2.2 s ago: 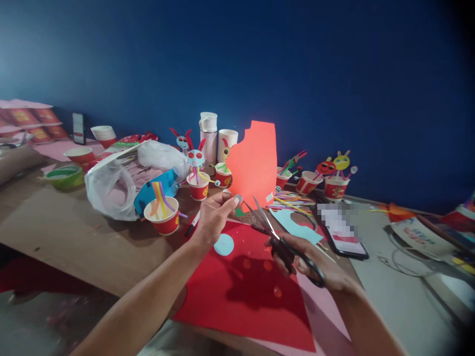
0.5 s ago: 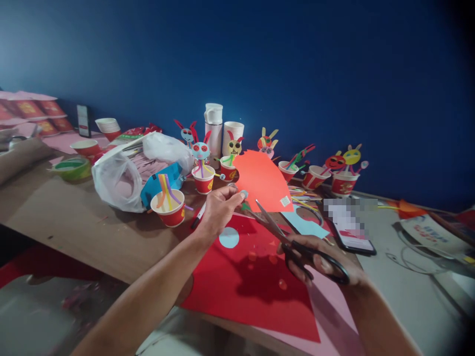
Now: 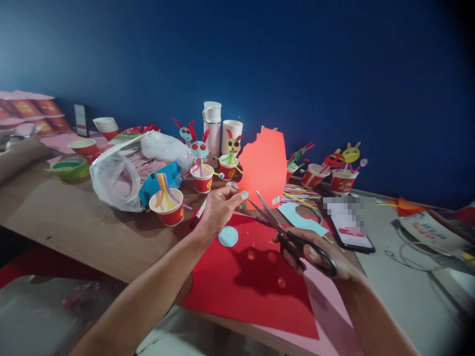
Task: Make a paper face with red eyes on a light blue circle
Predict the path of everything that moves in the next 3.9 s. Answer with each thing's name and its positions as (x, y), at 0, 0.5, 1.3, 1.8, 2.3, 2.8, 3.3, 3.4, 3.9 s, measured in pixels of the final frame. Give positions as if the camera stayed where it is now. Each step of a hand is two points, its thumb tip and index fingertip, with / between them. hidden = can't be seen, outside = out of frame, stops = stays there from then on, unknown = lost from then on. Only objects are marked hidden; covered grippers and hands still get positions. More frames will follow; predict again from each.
black-handled scissors: (284, 234) (283, 233) (276, 232) (271, 231) stops
orange paper sheet: (263, 168) (266, 182) (299, 172) (307, 181) (303, 184) (302, 184) (305, 186) (307, 186) (302, 186)
small light blue paper disc: (244, 196) (245, 195) (251, 203) (254, 210) stops
left hand: (246, 193)/(243, 202) (248, 194)/(245, 201) (252, 203)/(249, 208) (252, 210)/(253, 213) stops
right hand: (303, 251)/(283, 249) (301, 253)/(278, 245) (286, 249)/(271, 241) (277, 250)/(265, 235) (278, 250)/(264, 235) (279, 250)/(264, 235) (277, 251)/(264, 236) (277, 251)/(264, 236) (274, 248)/(264, 234)

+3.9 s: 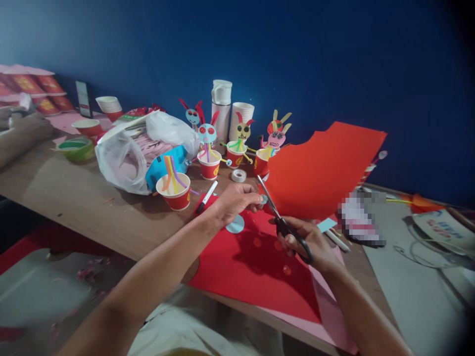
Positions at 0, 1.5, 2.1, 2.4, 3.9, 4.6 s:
black-handled scissors: (281, 221) (288, 216) (307, 205) (314, 202) (293, 213) (311, 207)
orange paper sheet: (321, 174) (282, 197) (281, 218) (272, 204) (251, 189) (251, 189)
small light blue paper disc: (263, 200) (265, 205) (272, 209) (261, 186) (275, 227) (285, 220)
left hand: (263, 199)/(260, 202) (268, 205)/(263, 208) (272, 211)/(267, 217) (259, 187)/(256, 192) (277, 230)/(267, 231) (291, 224)/(286, 222)
right hand: (283, 236)/(272, 223) (288, 227)/(280, 219) (307, 215)/(296, 205) (315, 212)/(302, 203) (279, 231)/(281, 213) (292, 217)/(299, 207)

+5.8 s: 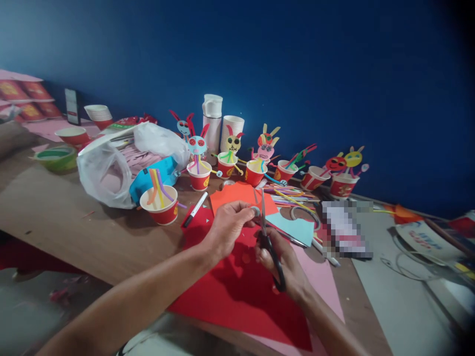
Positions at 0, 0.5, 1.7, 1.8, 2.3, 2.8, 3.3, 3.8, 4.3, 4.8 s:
small light blue paper disc: (256, 211) (259, 215) (258, 215) (258, 215) (257, 215) (256, 217) (254, 217) (252, 218) (250, 218) (250, 223)
left hand: (257, 212)/(256, 215) (260, 214)/(260, 217) (260, 214)/(259, 218) (260, 214)/(259, 218) (257, 215)/(256, 217) (255, 216)/(256, 217) (253, 216)/(254, 217) (252, 217)/(252, 217) (249, 219)/(251, 218) (248, 224)/(249, 226)
right hand: (259, 249)/(257, 238) (262, 249)/(258, 236) (259, 250)/(257, 238) (259, 250)/(257, 238) (258, 252)/(258, 239) (258, 254)/(258, 239) (258, 256)/(256, 242) (257, 256)/(256, 244) (256, 257)/(256, 244) (263, 260)/(260, 247)

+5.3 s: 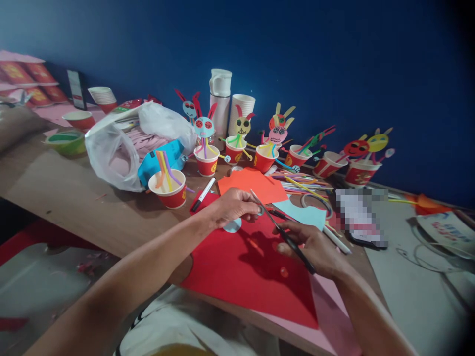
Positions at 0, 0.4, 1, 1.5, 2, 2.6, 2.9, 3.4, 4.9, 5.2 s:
black-handled scissors: (281, 231) (280, 227) (284, 215) (306, 209) (308, 211) (286, 215) (277, 221) (275, 221) (276, 224) (276, 225)
small light blue paper disc: (260, 211) (260, 210) (271, 236) (279, 224) (284, 221) (268, 202) (262, 196) (265, 200) (264, 203) (263, 204)
left hand: (258, 210)/(260, 211) (261, 210)/(260, 211) (268, 239)/(266, 240) (279, 231)/(278, 229) (289, 219)/(285, 224) (271, 201)/(268, 203) (264, 194)/(261, 197) (265, 200)/(265, 201) (263, 204)/(264, 203) (263, 205)/(264, 204)
right hand: (275, 246)/(272, 233) (276, 241)/(273, 229) (272, 238)/(274, 218) (283, 226)/(290, 211) (285, 219)/(294, 211) (280, 228)/(276, 216) (273, 236)/(267, 224) (274, 238)/(266, 224) stops

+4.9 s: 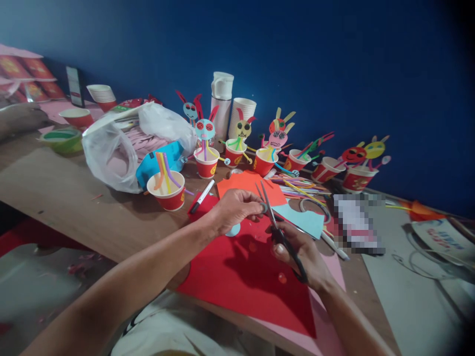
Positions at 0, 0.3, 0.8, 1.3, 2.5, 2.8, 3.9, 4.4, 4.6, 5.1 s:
black-handled scissors: (276, 229) (276, 230) (281, 236) (283, 236) (302, 217) (308, 216) (276, 227) stops
small light blue paper disc: (264, 208) (264, 208) (262, 215) (264, 219) (278, 228) (283, 224) (265, 204) stops
left hand: (264, 208)/(265, 207) (264, 210)/(265, 209) (263, 216)/(263, 216) (263, 219)/(265, 219) (281, 233)/(278, 234) (287, 225)/(283, 228) (266, 205)/(264, 207) stops
right hand: (273, 246)/(269, 230) (273, 246)/(268, 232) (278, 252)/(273, 234) (282, 254)/(276, 234) (281, 232)/(288, 216) (286, 225)/(295, 214) (273, 242)/(267, 228) (274, 241)/(267, 228) (273, 241)/(267, 228) (273, 242)/(268, 233)

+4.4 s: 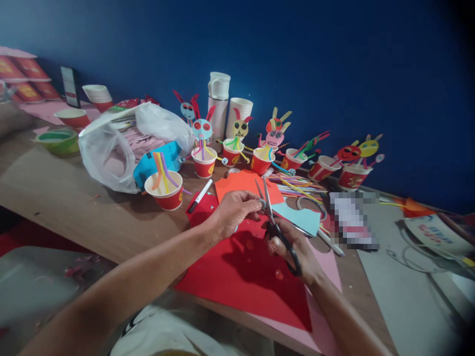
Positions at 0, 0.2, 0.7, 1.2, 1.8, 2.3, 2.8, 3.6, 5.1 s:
black-handled scissors: (274, 224) (274, 225) (273, 226) (273, 229) (279, 234) (283, 220) (278, 221) (289, 236) (291, 247)
small light blue paper disc: (262, 204) (262, 204) (261, 205) (258, 208) (259, 213) (259, 207) (253, 195) (245, 189) (225, 205)
left hand: (262, 205)/(262, 205) (262, 204)/(262, 205) (263, 205)/(261, 205) (257, 209)/(259, 210) (258, 214)/(260, 216) (260, 209)/(259, 210) (254, 196)/(253, 200) (243, 191)/(246, 190) (229, 185)/(230, 187)
right hand: (270, 238)/(264, 226) (270, 238)/(264, 226) (270, 239)/(265, 230) (269, 245)/(266, 230) (273, 247)/(269, 231) (275, 232)/(273, 220) (287, 232)/(277, 217) (305, 247)/(292, 232) (247, 207)/(247, 212)

